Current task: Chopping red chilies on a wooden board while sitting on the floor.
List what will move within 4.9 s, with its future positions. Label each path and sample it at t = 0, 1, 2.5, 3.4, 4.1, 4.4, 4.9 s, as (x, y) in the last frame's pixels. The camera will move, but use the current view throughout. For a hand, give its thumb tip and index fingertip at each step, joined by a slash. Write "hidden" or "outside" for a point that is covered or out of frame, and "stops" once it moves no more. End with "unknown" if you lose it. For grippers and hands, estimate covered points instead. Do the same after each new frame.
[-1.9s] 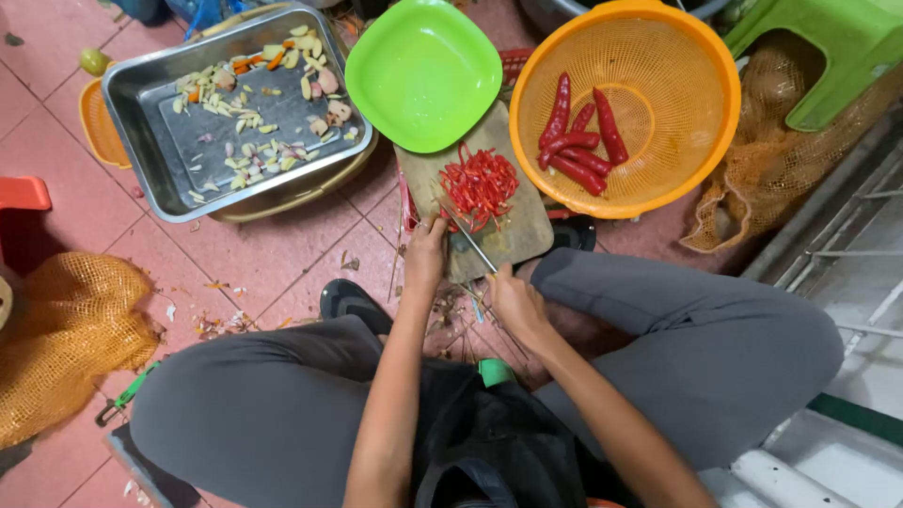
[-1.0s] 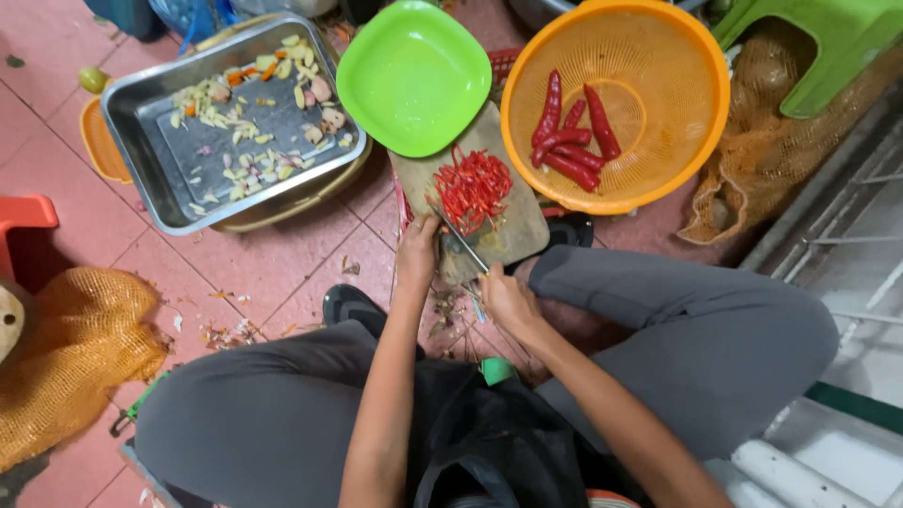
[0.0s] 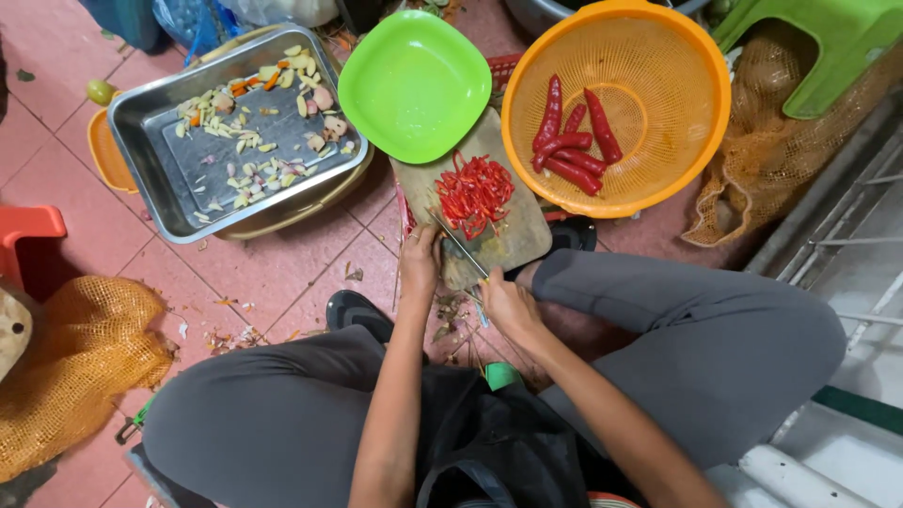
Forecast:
yellow-handled knife: (467, 254) (471, 257) (523, 219) (520, 233) (519, 222) (535, 216) (588, 205)
left hand: (438, 237)/(437, 225) (440, 238)/(442, 226) (484, 239)/(435, 188) (266, 182)/(221, 193) (471, 205)/(449, 173) (513, 231)/(508, 188) (501, 225)/(463, 157)
right hand: (481, 281)/(497, 282) (482, 286)/(499, 286) (529, 243)/(543, 242) (532, 261)/(543, 254) (535, 245)/(544, 240) (549, 251)/(564, 240) (598, 254)/(614, 245)

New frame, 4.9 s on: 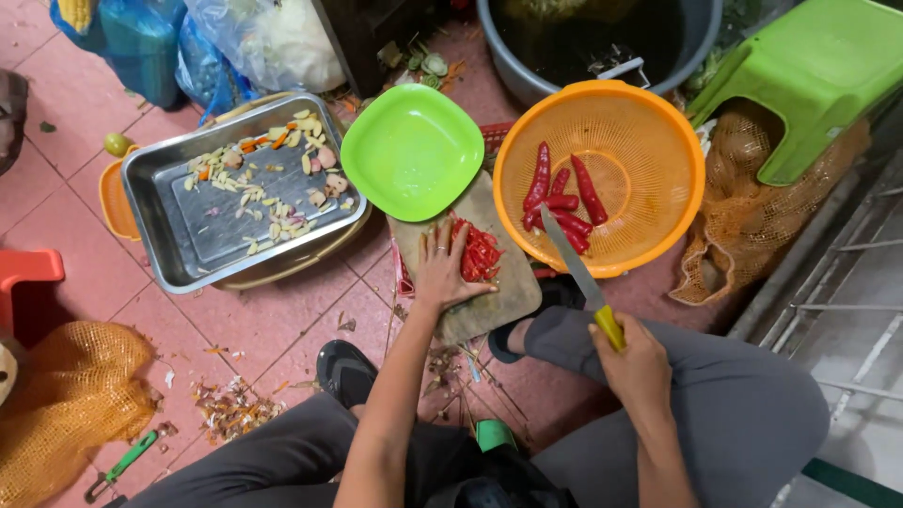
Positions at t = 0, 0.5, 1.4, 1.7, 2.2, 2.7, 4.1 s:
yellow-handled knife: (583, 277) (568, 272) (587, 279) (589, 281) (586, 275) (589, 281) (508, 248)
pile of chopped red chilies: (474, 253) (480, 245) (280, 216) (169, 237) (206, 252) stops
left hand: (495, 288)/(459, 221) (494, 268)/(495, 245) (240, 212)/(268, 194) (164, 223)/(160, 224) (166, 232)/(163, 214) (176, 233)/(176, 224) (425, 279)/(428, 264)
right hand: (593, 327)/(609, 318) (578, 322)/(594, 313) (595, 326)/(605, 324) (601, 330)/(612, 324) (599, 325)/(610, 321) (600, 331)/(612, 320) (537, 274)/(545, 261)

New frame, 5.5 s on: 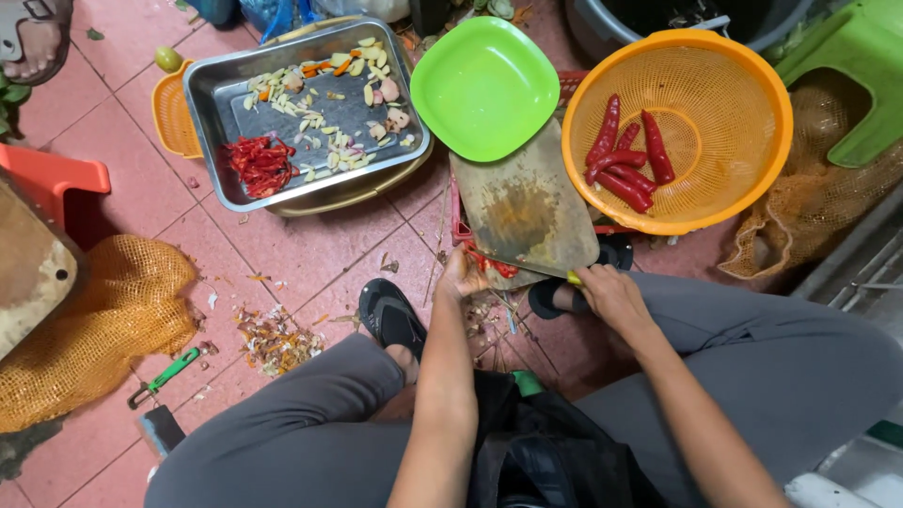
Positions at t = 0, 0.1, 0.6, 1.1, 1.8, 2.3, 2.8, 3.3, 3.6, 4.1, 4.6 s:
yellow-handled knife: (533, 267) (533, 268) (550, 290) (518, 290) (566, 221) (589, 235) (531, 247) (535, 232) (537, 224) (569, 220) (656, 215)
small bunch of chopped red chili bits: (487, 261) (481, 267) (475, 272) (468, 282) (317, 214) hidden hidden hidden hidden hidden hidden
whole red chili: (656, 148) (656, 148) (656, 148) (656, 148) (656, 148) (656, 148) (656, 148) (675, 147) (519, 96) (503, 200) (486, 199)
whole red chili: (617, 159) (617, 159) (617, 159) (617, 159) (617, 159) (617, 159) (617, 159) (617, 159) (617, 159) (617, 159) (613, 135)
left hand: (474, 237)/(502, 246) (469, 239)/(492, 247) (465, 260)/(473, 260) (462, 264)/(470, 266) (294, 203)/(296, 195) (240, 121)/(219, 118) (614, 97)/(647, 76) (663, 148)/(669, 142) (529, 96)/(504, 67) (500, 218)/(482, 211) (594, 132)/(594, 121)
right hand: (581, 286)/(576, 270) (583, 286)/(579, 273) (568, 331)/(574, 326) (539, 320)/(551, 313) (579, 263)/(593, 254) (587, 259)/(593, 252) (538, 266)/(545, 255) (542, 271)/(545, 258) (545, 266)/(557, 252) (574, 252)/(583, 233) (641, 225)/(645, 223)

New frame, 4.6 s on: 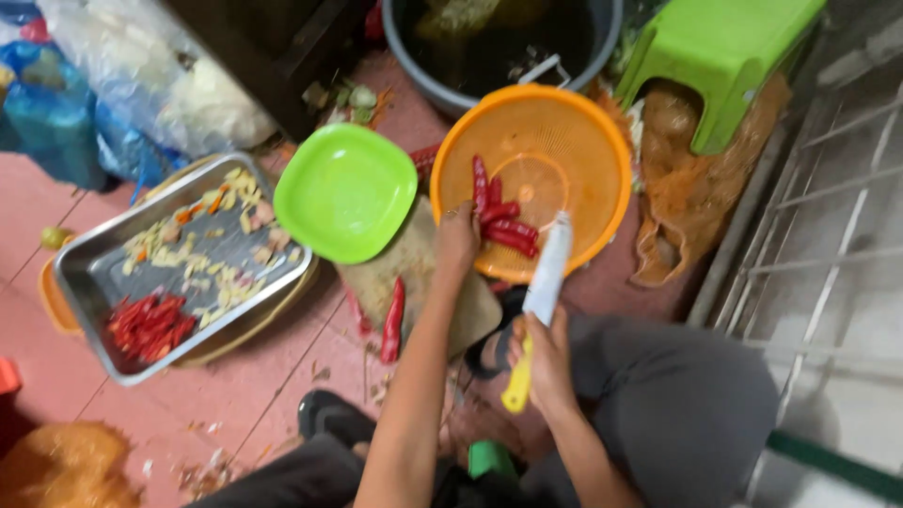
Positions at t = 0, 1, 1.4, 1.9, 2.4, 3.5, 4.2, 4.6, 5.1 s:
yellow-handled knife: (542, 301) (560, 292) (486, 288) (474, 289) (447, 301) (418, 321) (430, 313) (450, 303) (451, 304)
whole red chili: (394, 320) (394, 320) (394, 320) (387, 302) (407, 317) (418, 337) (430, 343) (432, 326) (422, 326)
whole red chili: (494, 213) (444, 193) (454, 311) (455, 306) (438, 323) (430, 348) (445, 349) (452, 348) (434, 345)
left hand: (474, 216)/(470, 207) (438, 203)/(429, 186) (455, 328)/(444, 325) (401, 315)/(390, 307) (411, 320)/(399, 308) (410, 331)/(411, 315) (421, 332)/(426, 328) (436, 333)/(427, 328) (417, 321)/(413, 321)
right hand: (530, 315)/(535, 309) (526, 313)/(536, 317) (456, 314)/(461, 305) (454, 314)/(461, 320) (435, 329)/(444, 327) (423, 352)/(425, 351) (436, 346)/(443, 348) (442, 338)/(449, 321) (434, 337)/(460, 318)

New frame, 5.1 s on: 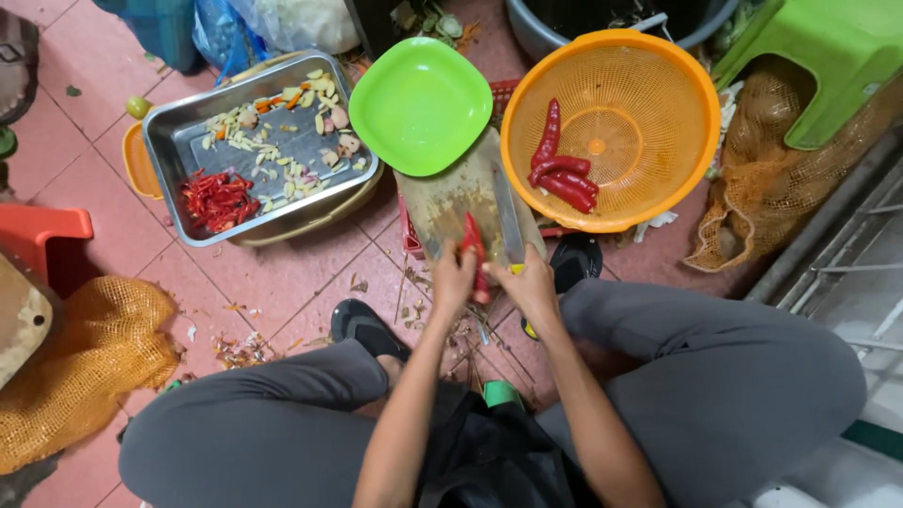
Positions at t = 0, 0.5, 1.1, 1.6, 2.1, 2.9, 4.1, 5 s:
yellow-handled knife: (511, 233) (509, 237) (500, 228) (521, 200) (560, 141) (407, 192) (306, 302) (297, 290)
whole red chili: (474, 254) (461, 215) (455, 216) (453, 218) stops
gray sharpening stone: hidden hidden (141, 482) (141, 482) (141, 482) (194, 450) (278, 307) (280, 313)
left hand: (472, 245)/(467, 246) (459, 234)/(451, 225) (462, 235)/(454, 221) (461, 218)/(459, 217) (180, 316)/(159, 315) (217, 488)/outside (259, 341)/(237, 339) (266, 351)/(246, 346)
right hand: (488, 261)/(516, 250) (512, 262)/(522, 248) (495, 262)/(499, 222) (519, 244)/(540, 202) (560, 188)/(580, 154) (452, 225)/(437, 195) (337, 306)/(329, 302) (333, 305)/(323, 303)

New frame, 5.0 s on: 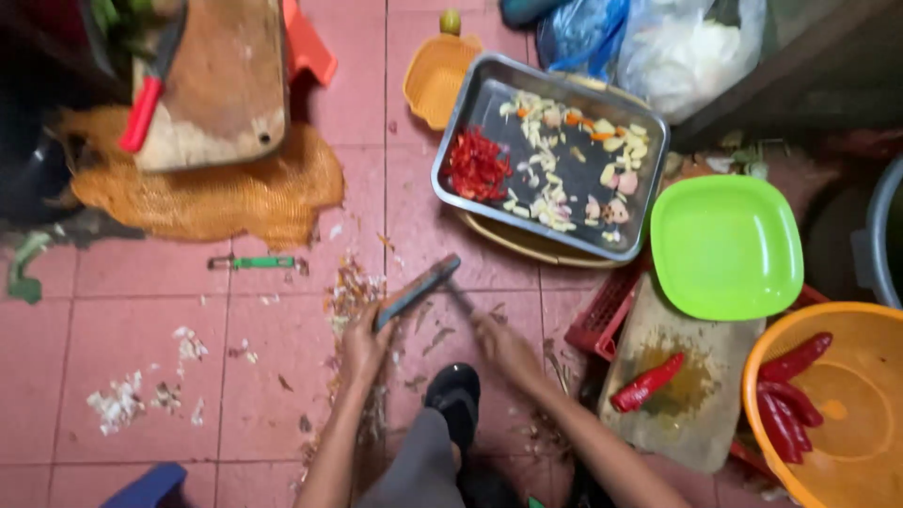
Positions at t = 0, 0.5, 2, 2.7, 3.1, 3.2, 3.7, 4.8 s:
yellow-handled knife: (461, 301) (452, 290) (449, 296) (436, 317) (423, 302) (452, 280) (426, 302) (433, 303)
left hand: (394, 325)/(382, 306) (406, 316)/(395, 295) (371, 321)/(370, 332) (369, 307)/(371, 318) (377, 308)/(379, 319) (386, 313)/(380, 319) (395, 317)/(380, 321) (399, 318)/(382, 307)
right hand: (482, 342)/(472, 329) (472, 334)/(466, 325) (465, 325)/(461, 329) (476, 324)/(466, 323) (465, 332)/(454, 316) (470, 322)/(461, 297) (467, 335)/(450, 319) (457, 336)/(446, 311)

